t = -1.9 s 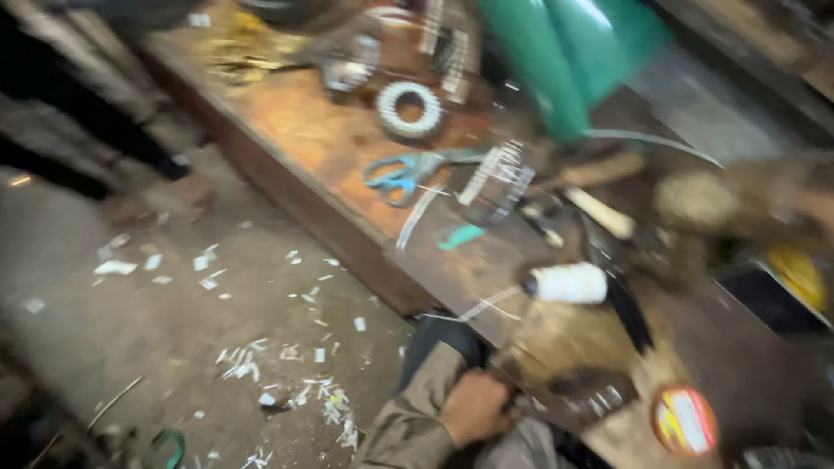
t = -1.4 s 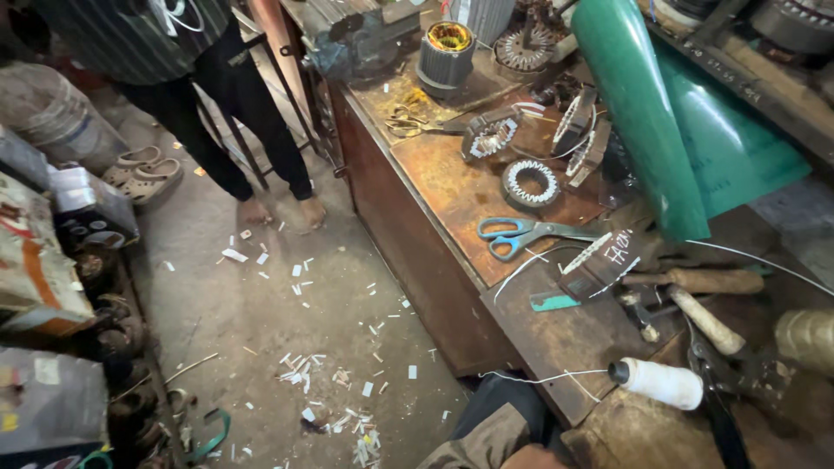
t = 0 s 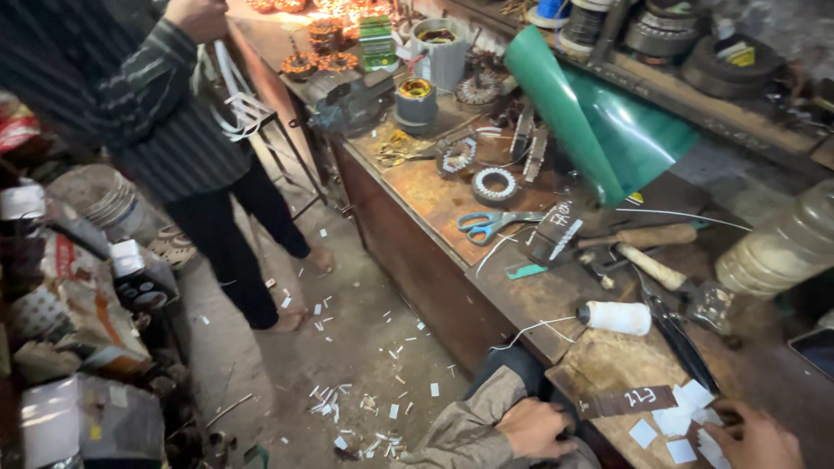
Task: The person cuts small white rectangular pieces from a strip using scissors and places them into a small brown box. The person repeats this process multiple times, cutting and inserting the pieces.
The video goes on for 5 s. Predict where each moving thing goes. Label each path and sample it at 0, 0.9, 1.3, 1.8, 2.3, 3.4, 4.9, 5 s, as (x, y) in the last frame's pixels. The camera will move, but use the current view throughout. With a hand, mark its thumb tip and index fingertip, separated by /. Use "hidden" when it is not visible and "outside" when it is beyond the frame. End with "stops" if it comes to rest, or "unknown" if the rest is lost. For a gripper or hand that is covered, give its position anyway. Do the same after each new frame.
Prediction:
blue-handled scissors: (502, 221) (502, 221) (502, 221) (502, 221) (501, 237) (504, 419) outside outside
small white paper piece: hidden outside outside outside hidden (503, 423) (523, 388) (525, 392)
left hand: (593, 453)/(581, 431) (592, 460)/(589, 435) (604, 466)/(596, 447) outside (513, 226)/(510, 188) (510, 418)/(511, 421) (524, 393)/(524, 398) (528, 398)/(526, 405)
right hand: (685, 409)/(705, 381) (733, 455)/(740, 446) outside outside (546, 462)/(550, 454) (524, 445)/(518, 432) outside outside

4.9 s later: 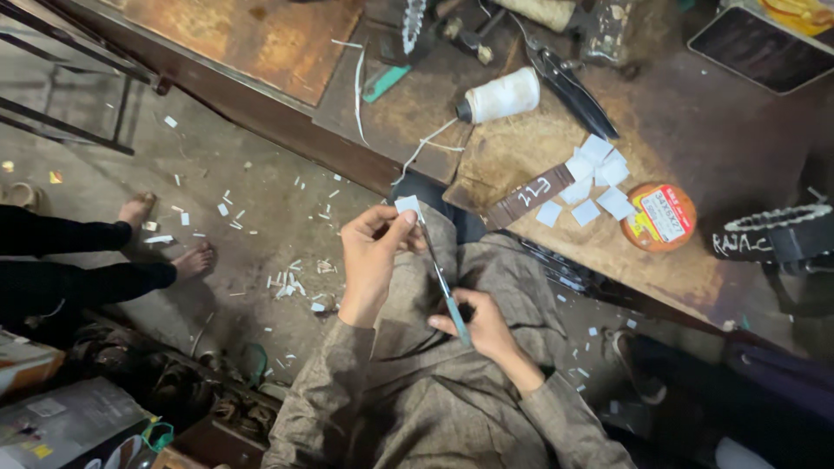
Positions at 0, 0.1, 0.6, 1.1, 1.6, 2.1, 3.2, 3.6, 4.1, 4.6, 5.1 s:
blue-handled scissors: (444, 287) (447, 291) (453, 287) (460, 292) (455, 296) (441, 312) (440, 334) stops
brown box-shaped stator core marked 223: (529, 195) (529, 195) (529, 195) (529, 195) (529, 195) (529, 195) (529, 195) (529, 195) (529, 195) (503, 177) (508, 182)
small white paper piece: (408, 207) (411, 210) (427, 220) (442, 228) (435, 233) (410, 290) (496, 292) (497, 296) (530, 249) (523, 209) (526, 210)
left hand: (410, 212)/(413, 216) (415, 216)/(417, 222) (429, 229)/(430, 233) (444, 238)/(445, 242) (439, 245)/(440, 250) (424, 292)/(418, 285) (483, 291)/(485, 287) (481, 290)/(479, 286) (490, 243)/(472, 211) (467, 200)/(459, 173) (479, 219)/(466, 184)
right hand: (417, 315)/(437, 313) (418, 314)/(440, 313) (431, 306)/(450, 316) (441, 311)/(451, 320) (441, 320)/(449, 321) (474, 349)/(478, 315) (510, 309)/(514, 292) (502, 308)/(508, 288) (530, 260)/(541, 251) (526, 217)/(534, 210) (526, 218)/(531, 210)

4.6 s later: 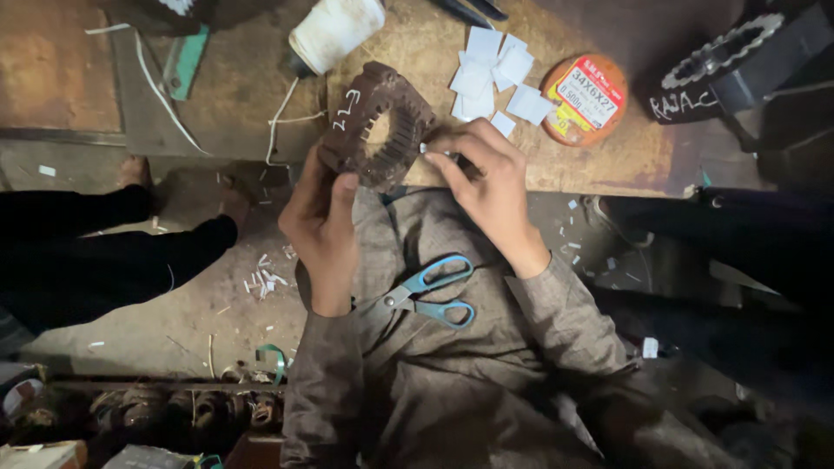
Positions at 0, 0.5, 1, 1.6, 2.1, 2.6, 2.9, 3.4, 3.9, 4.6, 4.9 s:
brown box-shaped stator core marked 223: (378, 126) (387, 130) (386, 131) (387, 135) (396, 133) (404, 135) (410, 145) stops
small white paper piece: (424, 149) (427, 150) (430, 151) (420, 146) hidden hidden hidden hidden (423, 152) (425, 152) (459, 219)
left hand: (349, 172)/(330, 138) (376, 185)/(342, 151) (372, 185)/(344, 151) (375, 189)/(342, 158) (379, 186)/(352, 152) (381, 187)/(355, 151) (391, 192)/(362, 152) (405, 164)/(387, 113) (406, 163)/(385, 122) (412, 158)/(393, 121) (417, 222)/(369, 184)
right hand: (431, 156)/(437, 145) (431, 159)/(431, 148) (432, 162)/(439, 146) (432, 159)/(434, 143) (434, 150)/(463, 99) (428, 152)/(444, 88) (432, 154)/(446, 90) (436, 159)/(447, 150) (427, 159)/(441, 150) (425, 169)/(441, 162) (464, 236)/(475, 227)

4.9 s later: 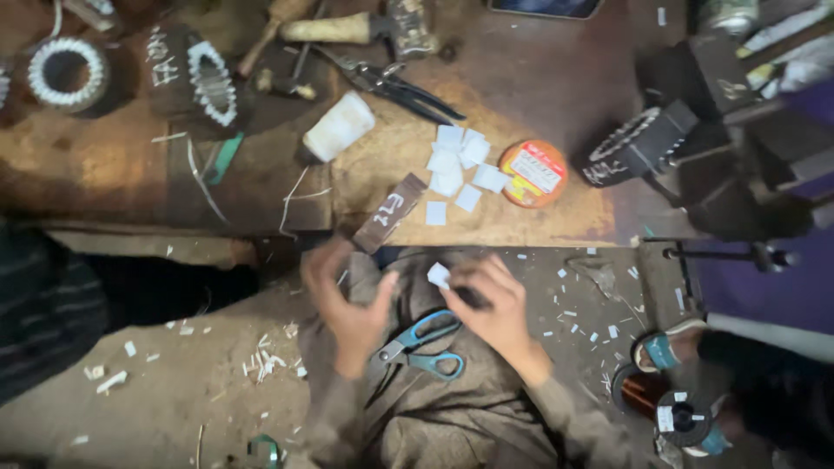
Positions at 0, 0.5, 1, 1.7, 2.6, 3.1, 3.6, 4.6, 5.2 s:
small white paper piece: (439, 275) (419, 320) (377, 306) (328, 305) (355, 318) (360, 322) (272, 316) (354, 321) (358, 324)
left hand: (403, 277)/(362, 246) (416, 324)/(417, 317) (372, 314)/(366, 311) (322, 310)/(313, 304) (350, 317)/(348, 312) (354, 321)/(352, 316) (278, 325)/(250, 317) (349, 323)/(345, 313) (353, 325)/(349, 317)
right hand: (445, 290)/(453, 281) (430, 322)/(429, 312) (434, 351)/(426, 325) (435, 387)/(439, 374) (448, 396)/(453, 381) (457, 385)/(465, 376) (440, 381)/(452, 359) (453, 407)/(448, 387) (454, 394)/(459, 382)

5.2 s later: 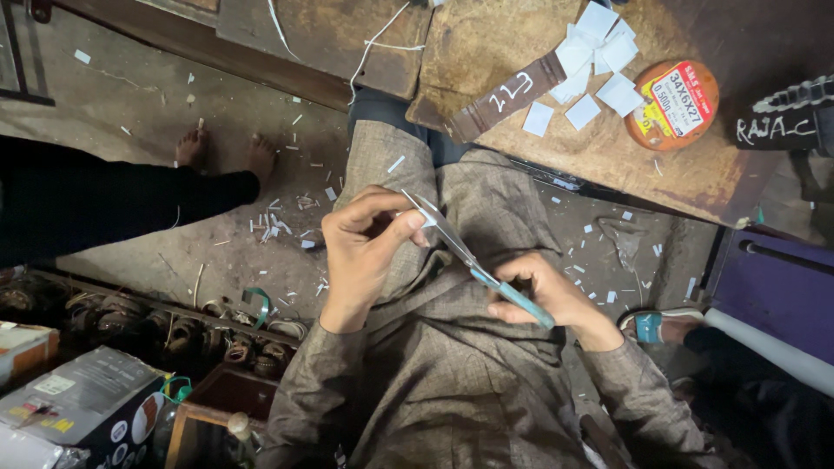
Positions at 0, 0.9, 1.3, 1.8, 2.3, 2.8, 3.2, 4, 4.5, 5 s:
blue-handled scissors: (477, 270) (450, 261) stops
brown box-shaped stator core marked 223: (507, 98) (507, 98) (507, 98) (507, 98) (507, 98) (514, 59) (532, 56) (532, 57) (523, 70) (511, 98)
small white paper piece: (426, 219) (472, 201) (505, 203) (501, 195) (481, 197) (521, 105) (519, 106) (516, 110) (507, 109) hidden
left hand: (420, 218)/(418, 208) (451, 208)/(446, 196) (495, 210)/(496, 198) (484, 197)/(487, 193) (481, 196)/(479, 195) (471, 100)/(455, 62) (487, 108)/(465, 84) (495, 110)/(472, 73) (479, 125)/(464, 80) (474, 148)/(455, 98)
right hand: (489, 315)/(496, 305) (494, 206)/(501, 196) (515, 196)/(524, 187) (508, 180)/(519, 175) (493, 208)/(502, 194) (526, 117)/(536, 110) (518, 114)/(525, 105) (523, 125)/(534, 113) (528, 116)/(549, 118) (545, 131)/(556, 121)

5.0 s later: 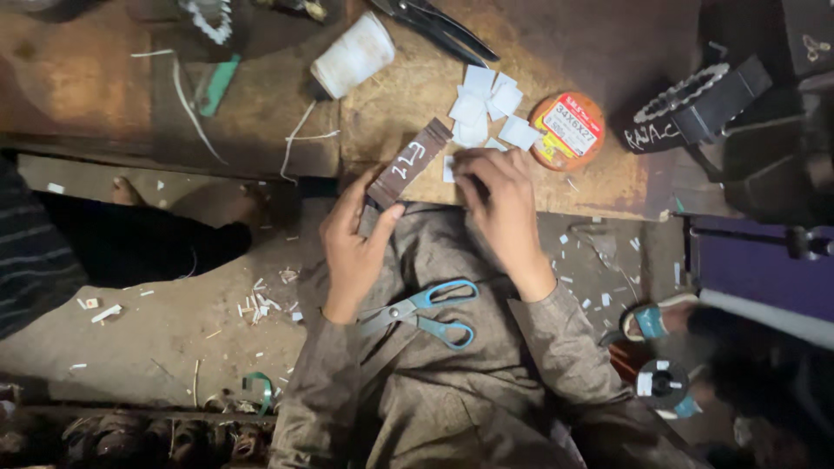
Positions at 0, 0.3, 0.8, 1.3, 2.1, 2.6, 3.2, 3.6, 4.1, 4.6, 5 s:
blue-handled scissors: (409, 310) (409, 310) (408, 314) (408, 277) (408, 292) (409, 288) (461, 254) (464, 253) (432, 300) (445, 311) (453, 309)
small white paper piece: (448, 168) (451, 171) (366, 258) (362, 259) (340, 241) (360, 247) (413, 280) (421, 280) (387, 256) (387, 266) (398, 273)
left hand: (397, 207)/(367, 169) (394, 245)/(382, 233) (365, 264)/(364, 262) (358, 272)/(363, 262) (344, 251)/(349, 249) (364, 254)/(367, 255) (409, 286)/(408, 275) (413, 288)/(411, 279) (385, 262)/(376, 251) (389, 268)/(386, 261) (393, 274)/(392, 270)
right hand: (458, 178)/(463, 168) (463, 182)/(466, 171) (454, 328)/(442, 296) (415, 314)/(424, 302) (404, 322)/(428, 317) (406, 323)/(429, 324) (426, 284)/(440, 270) (436, 282)/(455, 274) (472, 363)/(445, 345) (468, 368)/(468, 352) (474, 353)/(485, 343)

